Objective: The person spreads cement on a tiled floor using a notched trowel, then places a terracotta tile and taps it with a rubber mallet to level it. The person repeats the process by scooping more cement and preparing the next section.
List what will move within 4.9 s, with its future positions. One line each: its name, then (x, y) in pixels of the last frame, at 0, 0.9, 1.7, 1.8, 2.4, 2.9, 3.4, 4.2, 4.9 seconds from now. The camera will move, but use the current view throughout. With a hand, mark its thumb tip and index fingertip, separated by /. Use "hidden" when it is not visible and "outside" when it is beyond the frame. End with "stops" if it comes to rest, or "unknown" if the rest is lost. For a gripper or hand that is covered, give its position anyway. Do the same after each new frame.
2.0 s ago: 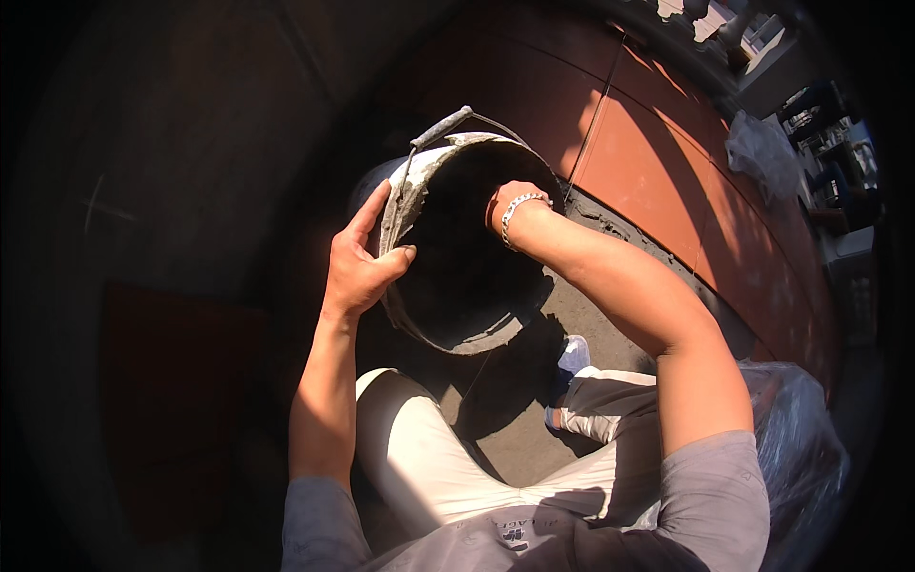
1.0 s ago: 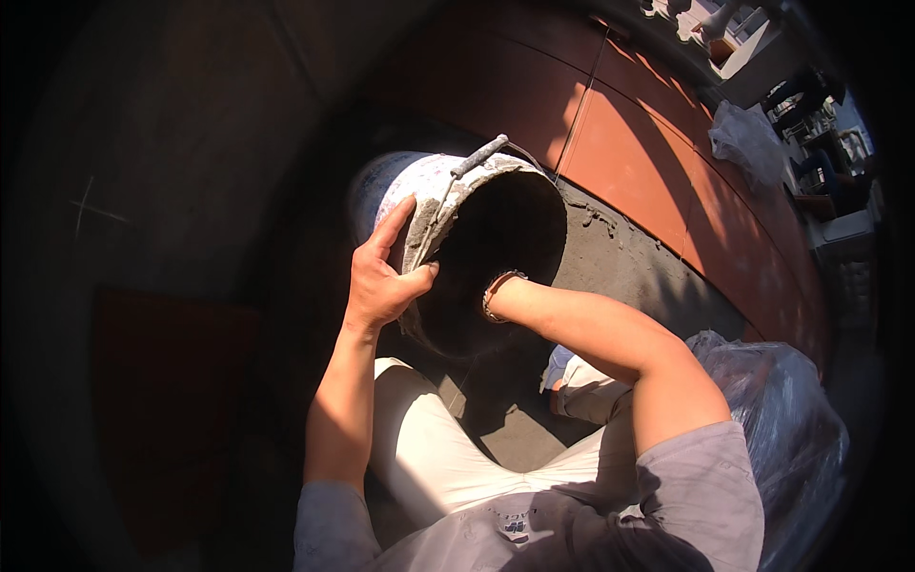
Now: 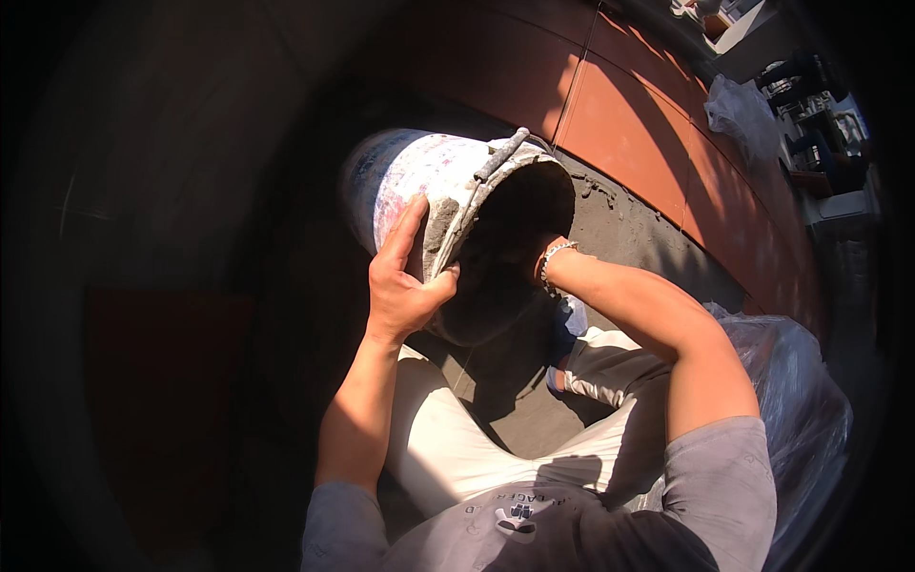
white cement-stained bucket: (460, 229) (477, 230) (496, 223) (495, 221) (505, 237) (495, 228) stops
notched trowel with wooden handle: hidden (465, 296) (627, 254) (628, 252) (526, 266) (554, 224) (503, 268) (533, 318) (481, 281)
left hand: (446, 270)/(424, 198) (426, 250)/(392, 186) (439, 238)/(389, 176) (437, 240)/(389, 179) (462, 279)/(430, 203) (454, 267)/(421, 192) (448, 270)/(423, 194) (450, 268)/(420, 195) (430, 245)/(382, 176)
right hand: (525, 267)/(511, 253) (479, 326)/(481, 314) (641, 281)/(645, 275) (643, 283)/(649, 276) (471, 273)/(465, 264) (491, 229)/(490, 224) (535, 282)/(527, 277) (472, 309)/(453, 289) (501, 324)/(508, 309)

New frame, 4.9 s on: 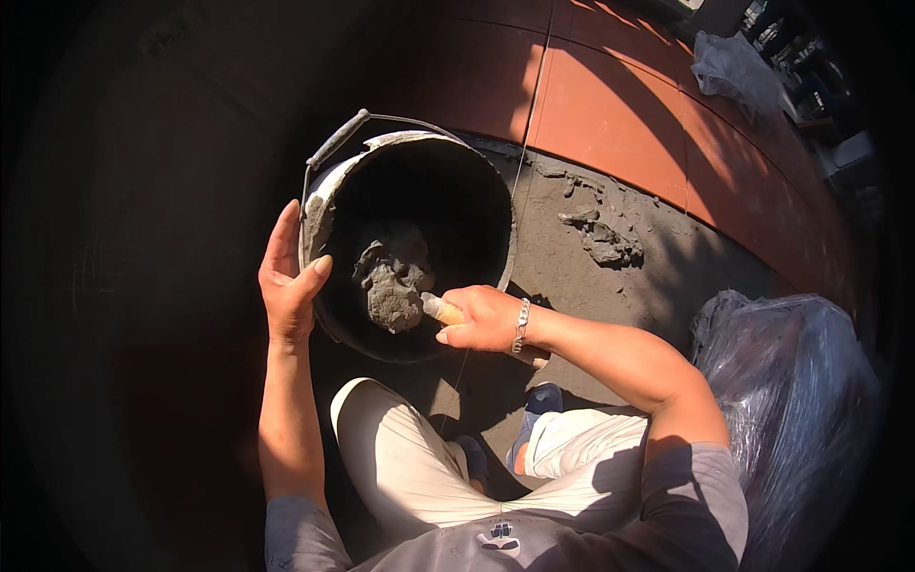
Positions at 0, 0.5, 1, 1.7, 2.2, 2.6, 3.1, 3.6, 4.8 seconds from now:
white cement-stained bucket: (409, 243) (398, 239) (425, 247) (403, 248) (400, 248) (401, 245) (399, 249) (298, 253) (268, 257)
notched trowel with wooden handle: (417, 295) (626, 263) (479, 223) (515, 224) (541, 226) (486, 264) (416, 312) (529, 259) (576, 305)
left hand: (328, 262)/(295, 206) (302, 251)/(275, 204) (385, 278)/(341, 216) (392, 295)/(347, 228) (386, 293)/(340, 228) (376, 293)/(334, 229) (346, 279)/(310, 224) (228, 313)/(236, 292) (191, 312)/(198, 310)
right hand: (442, 337)/(455, 322) (646, 293)/(655, 284) (496, 235)/(501, 222) (462, 261)/(459, 260) (474, 251)/(474, 242) (437, 309)/(429, 302) (416, 332)/(415, 318) (565, 310)/(579, 296) (572, 331)/(585, 334)

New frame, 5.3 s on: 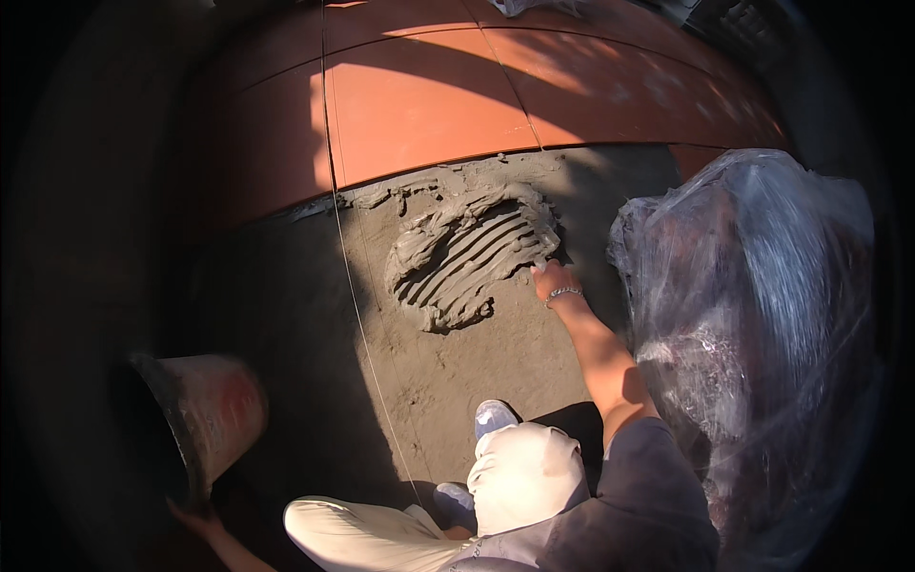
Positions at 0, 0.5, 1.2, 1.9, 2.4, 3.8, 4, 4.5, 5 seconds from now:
notched trowel with wooden handle: (535, 249) (519, 232) (413, 229) (430, 291) (465, 382) (560, 221) (474, 233) (390, 245) (412, 236)
right hand: (534, 269)/(552, 271) (513, 262)/(529, 263) (438, 253)/(450, 239) (463, 318)/(471, 305) (474, 420)/(489, 406) (548, 244)/(563, 251) (471, 270)/(488, 267) (406, 275)/(421, 268) (405, 269)/(419, 269)

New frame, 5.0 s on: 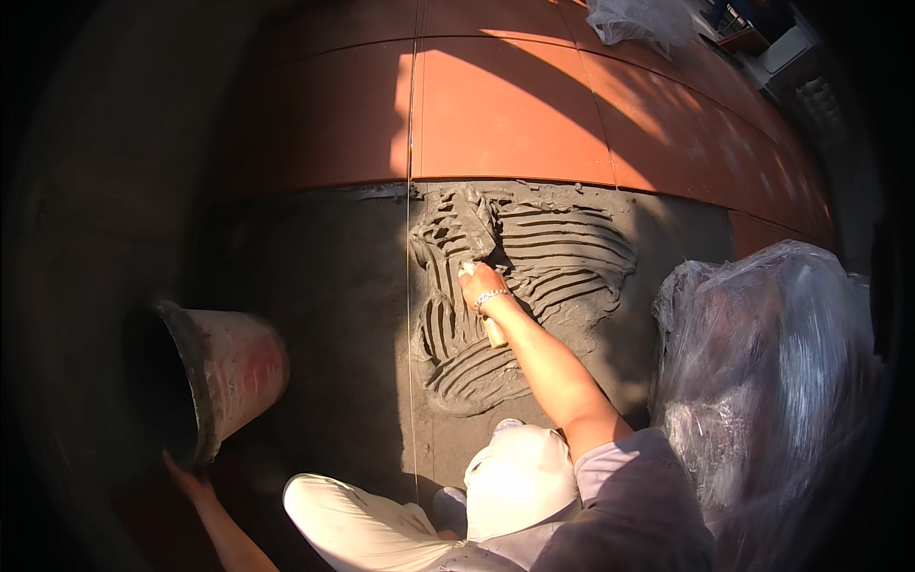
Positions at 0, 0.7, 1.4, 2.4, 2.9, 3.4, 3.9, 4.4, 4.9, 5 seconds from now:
notched trowel with wooden handle: (476, 243) (607, 255) (518, 262) (496, 355) (497, 402) (542, 240) (540, 390) (490, 407) (567, 383) (604, 378)
left hand: (162, 453)/(170, 445) (154, 453)/(160, 446) (161, 460)/(167, 453) (163, 452)/(169, 450) (156, 440)/(158, 434) (152, 439)/(156, 431) (150, 445)/(155, 437) (150, 436)/(155, 426) stops
right hand: (462, 274)/(474, 277) (593, 272)/(603, 274) (524, 300)/(539, 298) (523, 380)/(533, 368) (524, 426)/(531, 415) (554, 275)/(566, 265) (575, 397)/(576, 388) (487, 438)/(503, 429) (555, 419)/(568, 418) (587, 404)/(598, 407)

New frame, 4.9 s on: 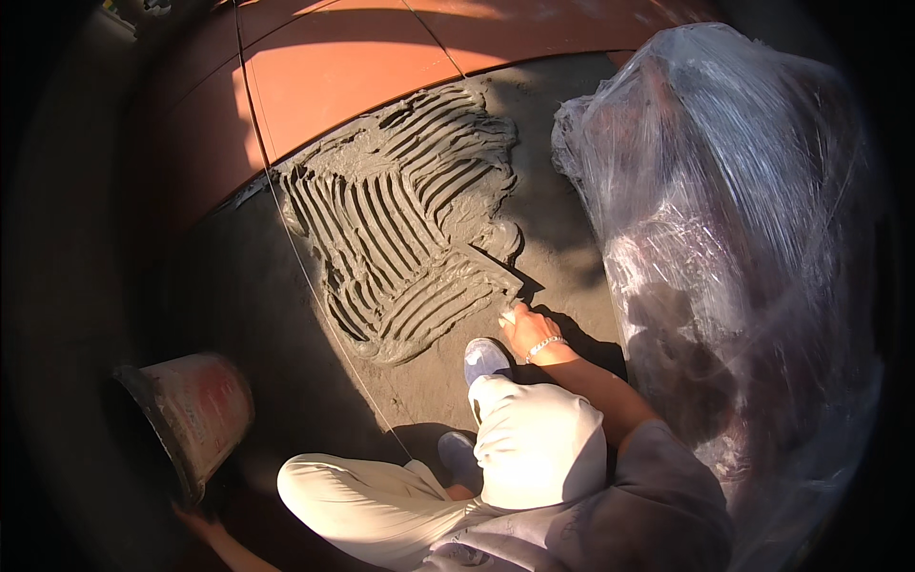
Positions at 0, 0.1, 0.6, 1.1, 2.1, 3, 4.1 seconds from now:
white cement-stained bucket: (182, 420) (182, 419) (181, 424) (186, 429) (198, 434) (191, 426) (193, 427)
notched trowel with wooden handle: (503, 279) (541, 258) (511, 185) (474, 145) (440, 171) (358, 174) (458, 120)
left hand: (169, 503)/(176, 493) (169, 504)/(175, 496) (170, 507)/(175, 498) (177, 514)/(184, 507) (189, 522)/(197, 516) stops
right hand: (508, 320)/(525, 315) (536, 291)/(552, 291) (505, 218)/(519, 220) (474, 179)/(490, 179) (440, 212)/(457, 203) (361, 205)/(378, 211) (463, 159)/(480, 151)

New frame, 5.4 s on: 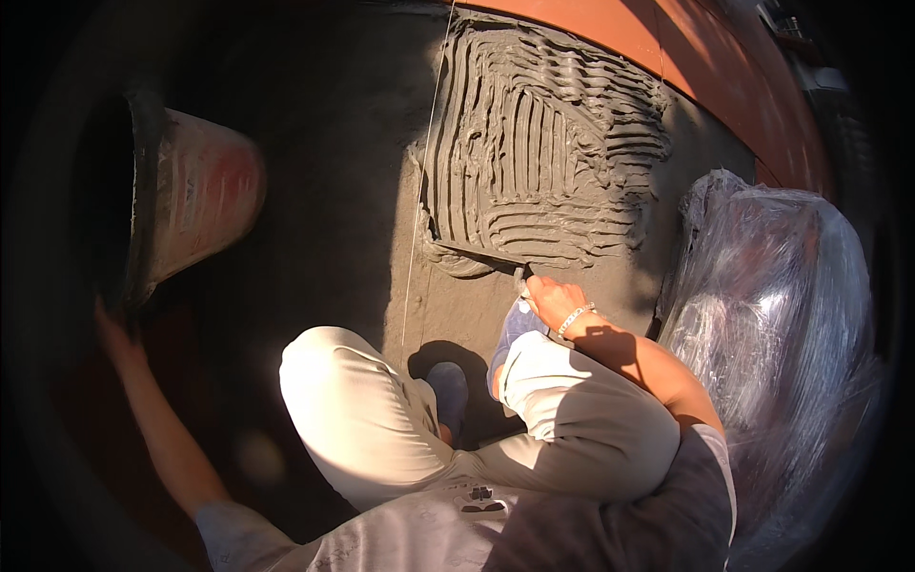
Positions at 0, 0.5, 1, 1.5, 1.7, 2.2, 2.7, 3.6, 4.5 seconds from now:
notched trowel with wooden handle: (502, 265) (632, 161) (560, 261) (641, 103) (545, 139) (561, 81) (553, 251) (640, 255) (662, 185)
right hand: (536, 298)/(538, 291) (629, 210)/(643, 205) (589, 293)/(593, 284) (638, 137)/(641, 136) (565, 183)/(570, 176) (586, 125)/(588, 117) (577, 287)/(583, 278) (619, 281)/(629, 289) (650, 201)/(654, 212)

